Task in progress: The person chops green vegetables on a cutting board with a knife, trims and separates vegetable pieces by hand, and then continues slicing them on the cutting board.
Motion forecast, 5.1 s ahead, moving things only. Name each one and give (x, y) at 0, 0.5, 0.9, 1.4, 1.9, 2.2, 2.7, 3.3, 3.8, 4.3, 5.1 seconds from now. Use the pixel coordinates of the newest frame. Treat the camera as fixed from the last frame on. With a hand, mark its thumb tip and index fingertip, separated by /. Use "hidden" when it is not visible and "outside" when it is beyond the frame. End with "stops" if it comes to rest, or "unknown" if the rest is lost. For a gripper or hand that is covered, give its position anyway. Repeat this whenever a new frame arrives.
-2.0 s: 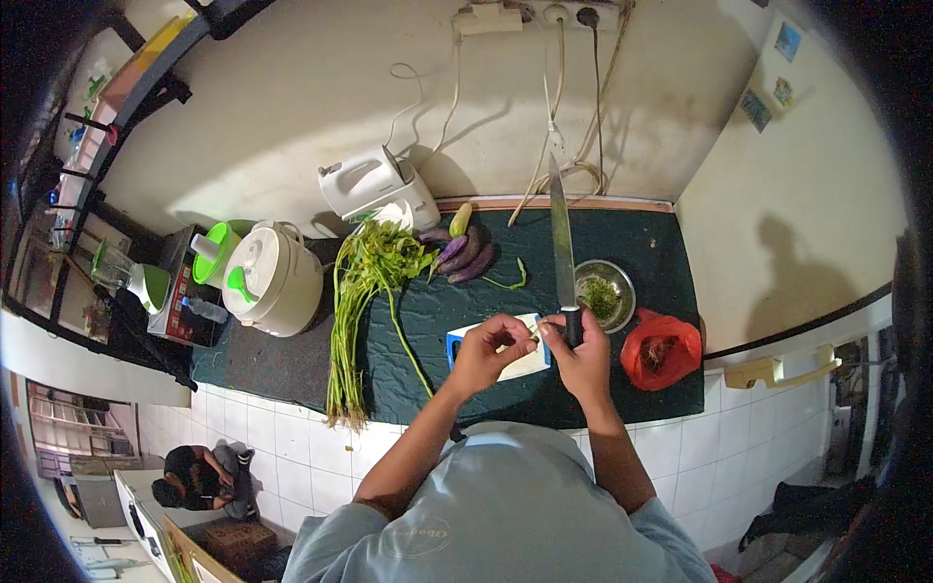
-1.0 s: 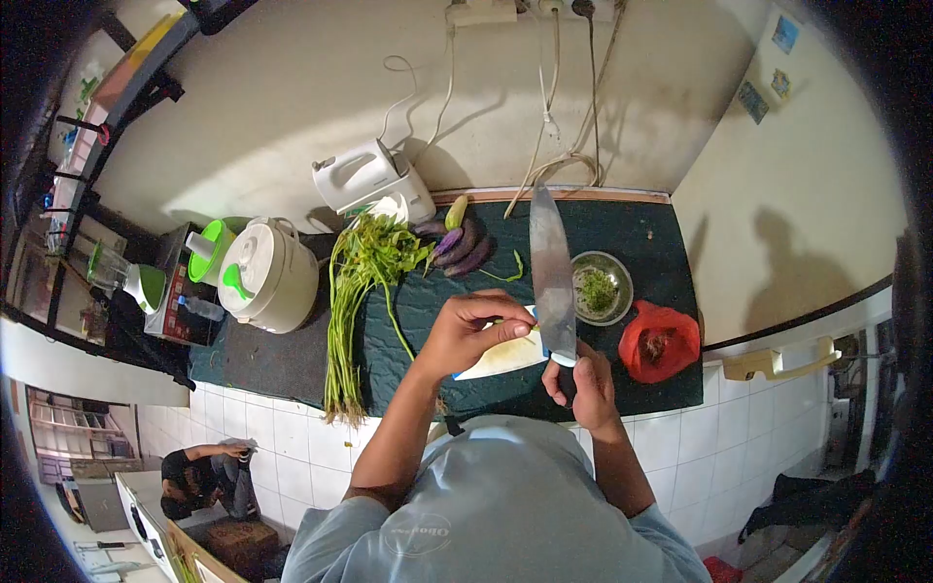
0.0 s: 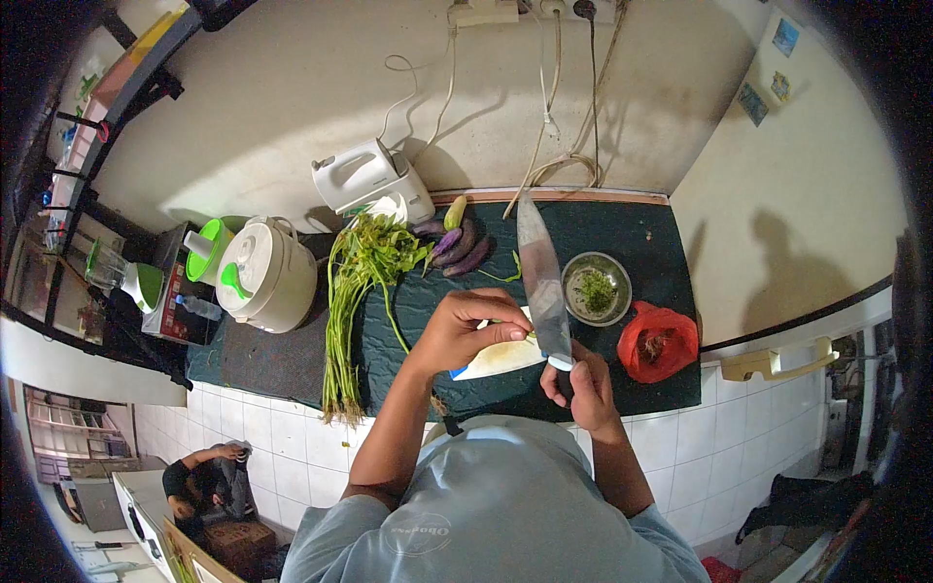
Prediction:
large kitchen knife with black handle: (544, 291) (530, 296) (529, 298) (520, 303) (511, 309) (512, 308) (513, 308) (517, 305) (529, 299) (529, 297) (519, 293)
thin green vegetable stem: (529, 334) (527, 339) (517, 329) (520, 334) (520, 336) (520, 339) (522, 343) (524, 344) (534, 349) (538, 348) (546, 343)
left hand: (524, 336)/(527, 326) (524, 341)/(525, 330) (515, 339)/(517, 317) (514, 339)/(517, 319) (516, 340)/(520, 317) (508, 342)/(514, 318) (506, 339)/(509, 321) (510, 340)/(511, 325) (514, 342)/(516, 326) (515, 337)/(516, 322) (524, 347)/(524, 317)
right hand: (581, 364)/(540, 336) (567, 366)/(537, 344) (558, 374)/(537, 342) (551, 378)/(535, 342) (544, 381)/(531, 340) (542, 381)/(531, 337) (540, 382)/(530, 337) (541, 380)/(531, 343) (540, 375)/(534, 341) (543, 373)/(540, 343) (540, 361)/(536, 327)

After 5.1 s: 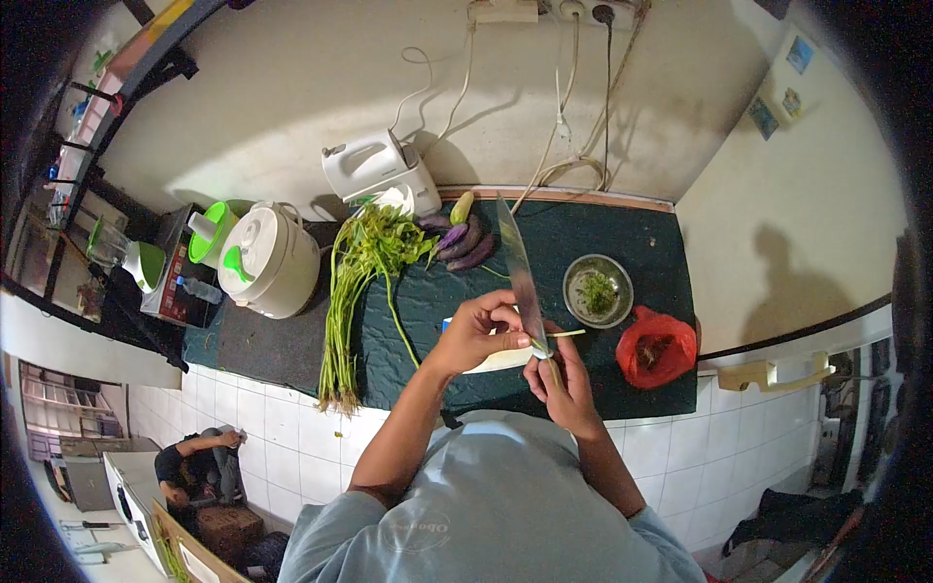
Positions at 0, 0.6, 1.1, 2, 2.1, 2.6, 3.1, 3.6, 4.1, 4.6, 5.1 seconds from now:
large kitchen knife with black handle: (525, 289) (580, 307) (545, 345) (534, 350) (551, 361) (550, 398) (540, 374) (538, 373) (541, 379) (532, 355) (531, 354)
thin green vegetable stem: (548, 340) (501, 318) (477, 325) (480, 321) (482, 319) (485, 326) (500, 331) (511, 327) (511, 328) (511, 335) (512, 340)
left hand: (526, 342)/(528, 313) (492, 327)/(489, 317) (474, 336)/(468, 328) (482, 333)/(478, 326) (504, 335)/(503, 328) (479, 339)/(480, 332) (494, 342)/(497, 336) (513, 343)/(512, 333) (509, 338)/(509, 333) (504, 348)/(512, 338) (499, 351)/(509, 345)
right hand: (542, 357)/(539, 323) (582, 360)/(582, 342) (543, 382)/(547, 382) (528, 385)/(532, 385) (539, 406)/(547, 403) (544, 437)/(549, 433) (534, 417)/(547, 404) (532, 416)/(543, 408) (532, 421)/(545, 413) (531, 401)/(541, 393) (522, 396)/(535, 394)

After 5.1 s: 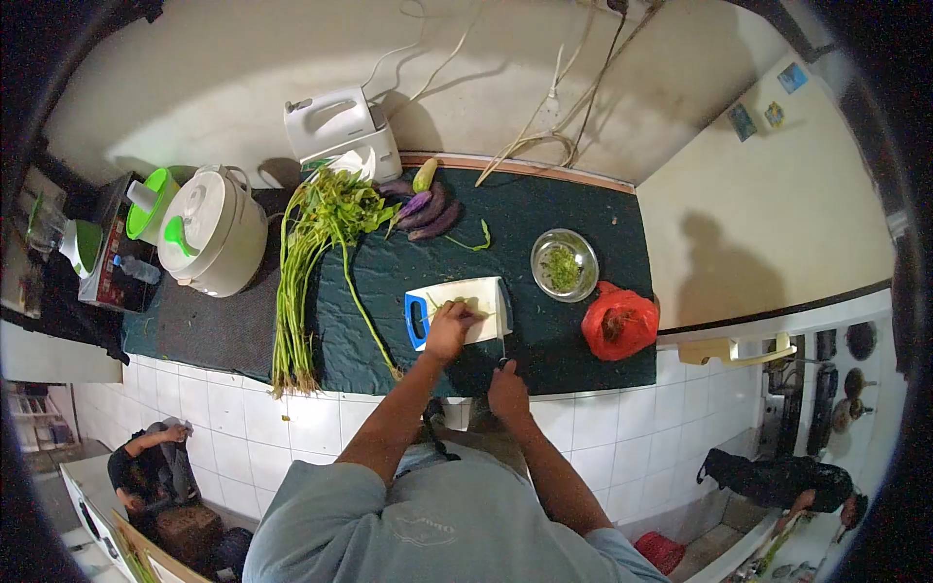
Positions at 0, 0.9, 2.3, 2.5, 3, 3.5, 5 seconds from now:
large kitchen knife with black handle: (501, 328) (498, 324) (491, 317) (494, 309) (494, 314) (487, 314) (483, 304)
left hand: (469, 325)/(480, 318) (472, 324)/(475, 318) (468, 335)/(472, 327) (469, 338)/(472, 328) (469, 346)/(471, 337) (466, 346)/(469, 336) (458, 343)/(466, 333)
right hand: (494, 371)/(507, 368) (493, 365)/(508, 360) (492, 362)/(504, 357) (495, 347)/(507, 342) (495, 348)/(505, 341) (493, 359)/(502, 349) (490, 349)/(497, 341)

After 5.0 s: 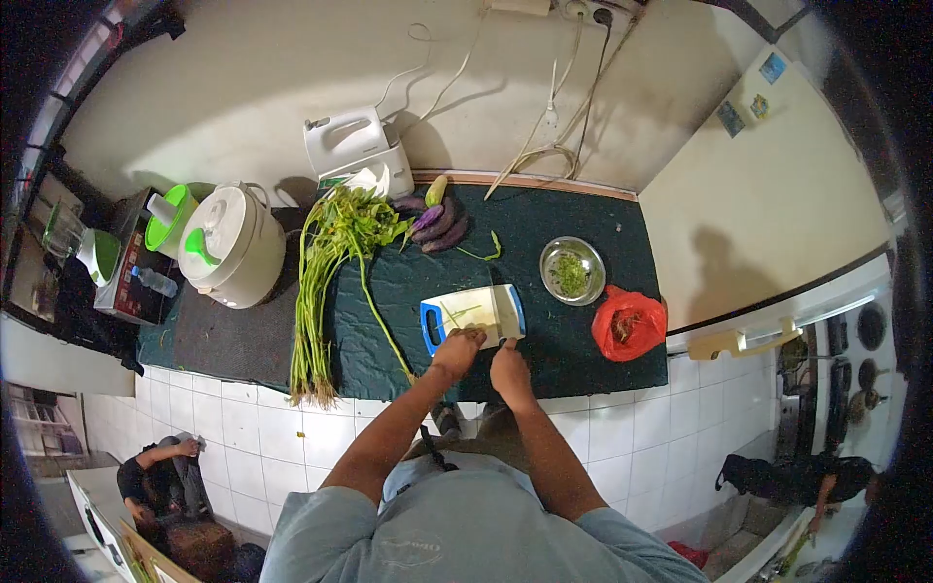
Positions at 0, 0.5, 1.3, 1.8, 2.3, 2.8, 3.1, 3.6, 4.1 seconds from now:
thin green vegetable stem: (484, 325) (485, 327) (486, 325) (486, 324) (488, 326) (485, 322) (482, 320) (479, 316) (479, 305)
left hand: (473, 346)/(479, 337) (470, 342)/(477, 334) (475, 340)/(479, 334) (474, 341)/(481, 332) (478, 344)/(484, 332) (483, 326)/(487, 312) (470, 318)/(472, 307) (482, 337)/(486, 328) (484, 327)/(488, 321)
right hand: (503, 351)/(510, 344) (500, 356)/(508, 348) (499, 354)/(507, 348) (500, 346)/(508, 338) (503, 358)/(513, 350) (511, 347)/(523, 349) (509, 363)/(520, 363) (506, 362)/(516, 366) (507, 356)/(513, 366)

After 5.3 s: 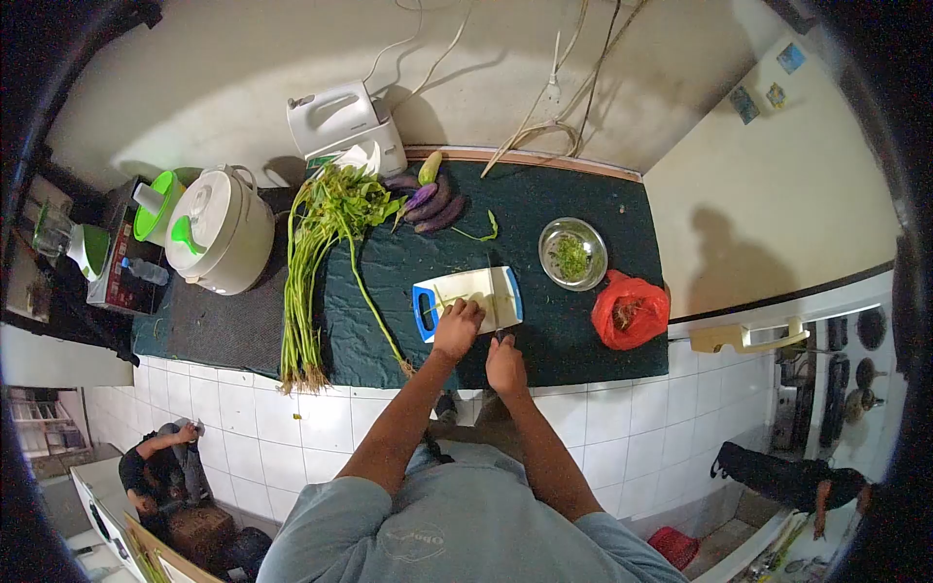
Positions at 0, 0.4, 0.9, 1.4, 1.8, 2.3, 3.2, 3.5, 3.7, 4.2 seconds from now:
short green stem piece: (440, 296) (440, 296) (440, 296) (440, 296) (440, 296) (440, 296) (453, 279) (458, 273) (453, 274) (440, 275)
left hand: (477, 325)/(481, 311) (475, 326)/(480, 312) (471, 324)/(480, 310) (471, 325)/(479, 313) (470, 325)/(476, 316) (469, 323)/(477, 312) (448, 294)/(445, 288) (462, 289)/(459, 286) (452, 283)/(451, 278) (439, 281)/(433, 277)
right hand: (495, 338)/(507, 339) (493, 337)/(505, 340) (493, 338)/(502, 343) (492, 330)/(504, 332) (491, 328)/(501, 331) (487, 341)/(498, 342) (499, 346)/(511, 349) (504, 344)/(517, 349) (503, 347)/(515, 352) (492, 354)/(505, 358)

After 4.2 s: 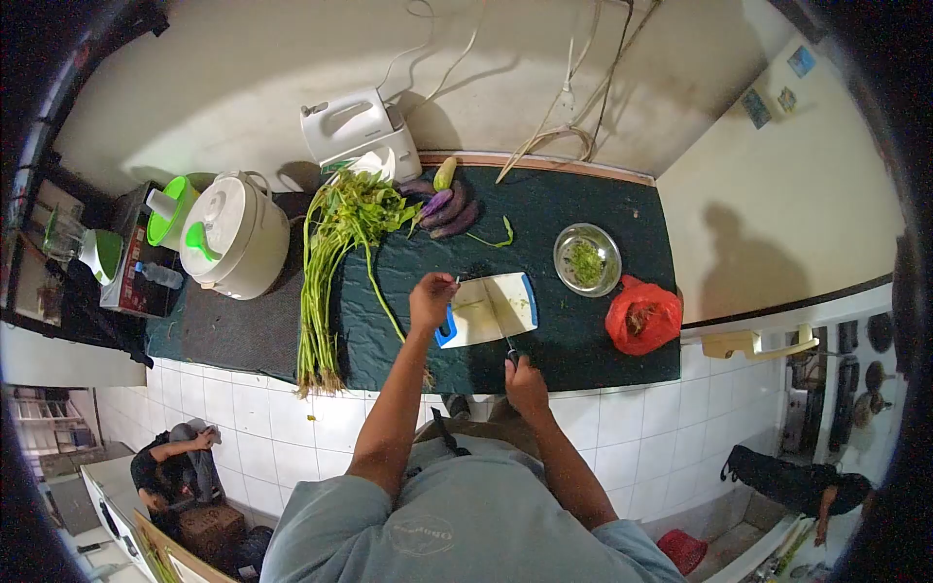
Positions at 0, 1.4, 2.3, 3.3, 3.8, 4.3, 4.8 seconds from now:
large kitchen knife with black handle: (497, 319) (516, 311) (517, 309) (515, 305) (512, 306) (508, 297) (506, 294)
thin green vegetable stem: (471, 303) (501, 298) (502, 296) (498, 299) stops
left hand: (455, 288)/(449, 283) (501, 312)/(505, 303) (498, 309)/(502, 302) (492, 320)/(500, 306) (490, 315)/(498, 307) (489, 309)/(491, 305) (486, 318)/(491, 311)
right hand: (507, 360)/(520, 364) (520, 350)/(531, 358) (519, 349)/(529, 356) (519, 341)/(530, 347) (516, 345)/(527, 349) (513, 337)/(524, 339) (512, 330)/(524, 331)

